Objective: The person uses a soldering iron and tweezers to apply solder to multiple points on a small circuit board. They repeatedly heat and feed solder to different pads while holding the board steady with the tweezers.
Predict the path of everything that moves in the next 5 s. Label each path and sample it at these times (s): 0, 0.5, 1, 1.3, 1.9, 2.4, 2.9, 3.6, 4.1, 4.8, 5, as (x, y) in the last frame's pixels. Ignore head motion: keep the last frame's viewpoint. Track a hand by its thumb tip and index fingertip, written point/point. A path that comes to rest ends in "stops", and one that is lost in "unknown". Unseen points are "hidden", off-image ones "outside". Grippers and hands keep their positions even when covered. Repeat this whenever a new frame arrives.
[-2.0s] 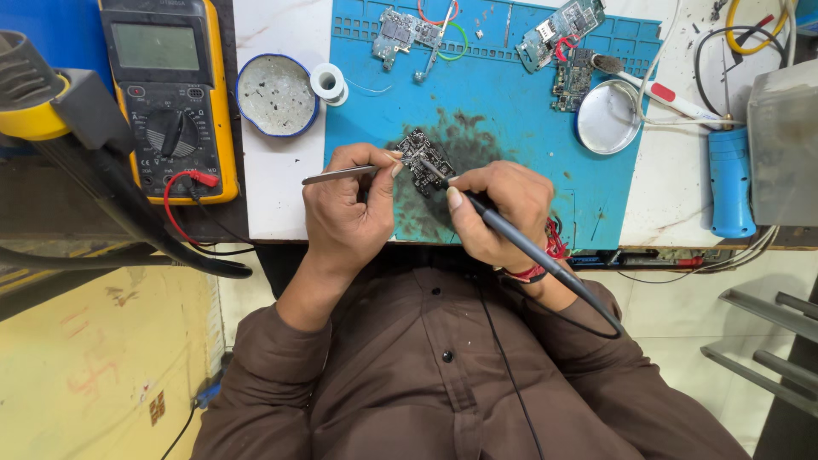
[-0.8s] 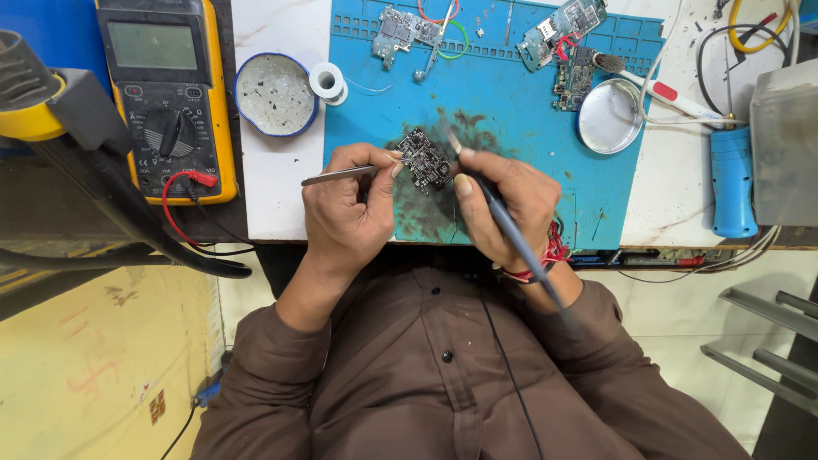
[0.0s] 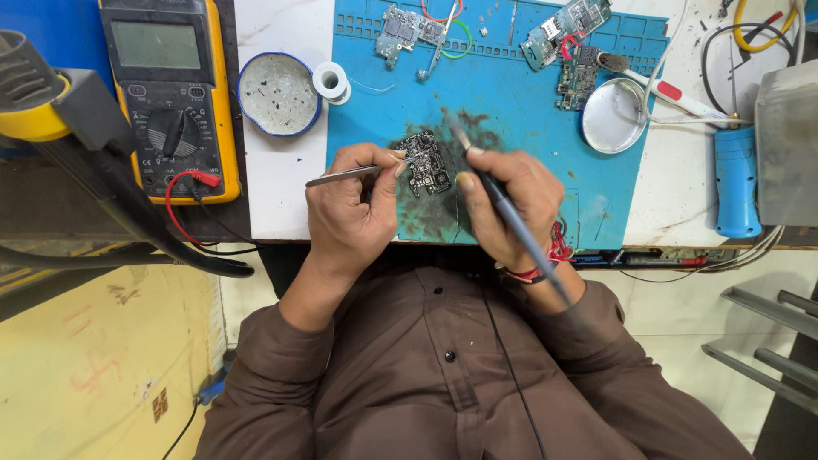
right hand: (461, 173)/(476, 158) (451, 189)/(455, 182) (448, 191)/(454, 181) (447, 191)/(452, 182) (445, 192)/(451, 182) (447, 187)/(454, 179) (445, 192)/(453, 181) (449, 185)/(456, 177) stops

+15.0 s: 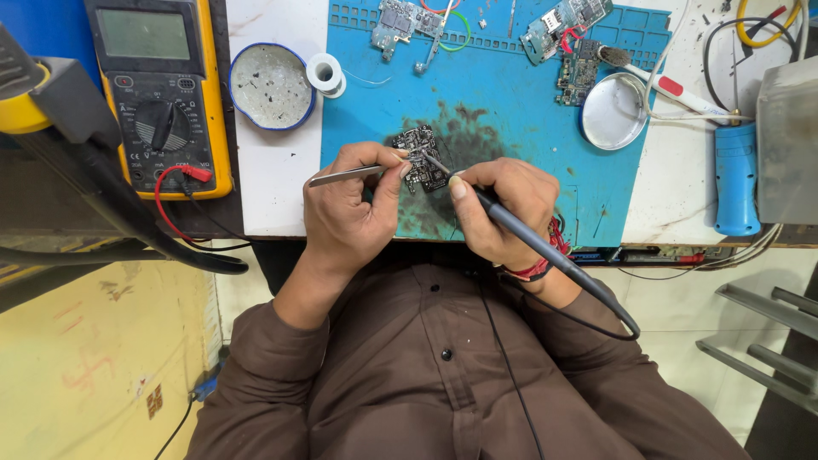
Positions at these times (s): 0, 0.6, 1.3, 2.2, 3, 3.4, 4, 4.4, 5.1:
grey soldering iron: (511, 222) (513, 222) (513, 223) (514, 222) (510, 221) (513, 221) (512, 222) (515, 224) (484, 227)
right hand: (458, 179)/(466, 183) (458, 178)/(468, 183) (459, 180)/(468, 185) (460, 176)/(471, 183) (455, 174)/(467, 178) (461, 177)/(471, 184) (459, 176)/(471, 183) (462, 179)/(473, 186) (444, 169)/(453, 147)

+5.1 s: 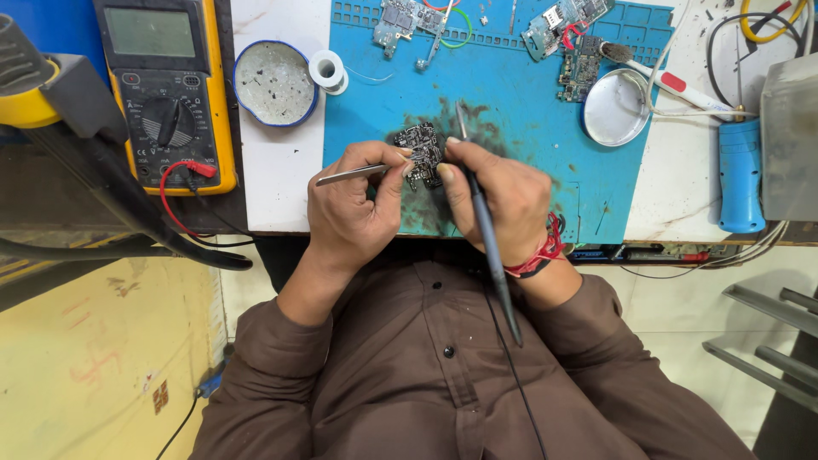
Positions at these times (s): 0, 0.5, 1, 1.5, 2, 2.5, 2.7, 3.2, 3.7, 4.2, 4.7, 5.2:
grey soldering iron: (486, 224) (506, 211) (526, 219) (523, 217) (520, 218) (521, 219) (521, 219) (517, 218) stops
right hand: (445, 166)/(454, 144) (468, 155)/(489, 130) (464, 181)/(473, 181) (462, 177)/(472, 177) stops

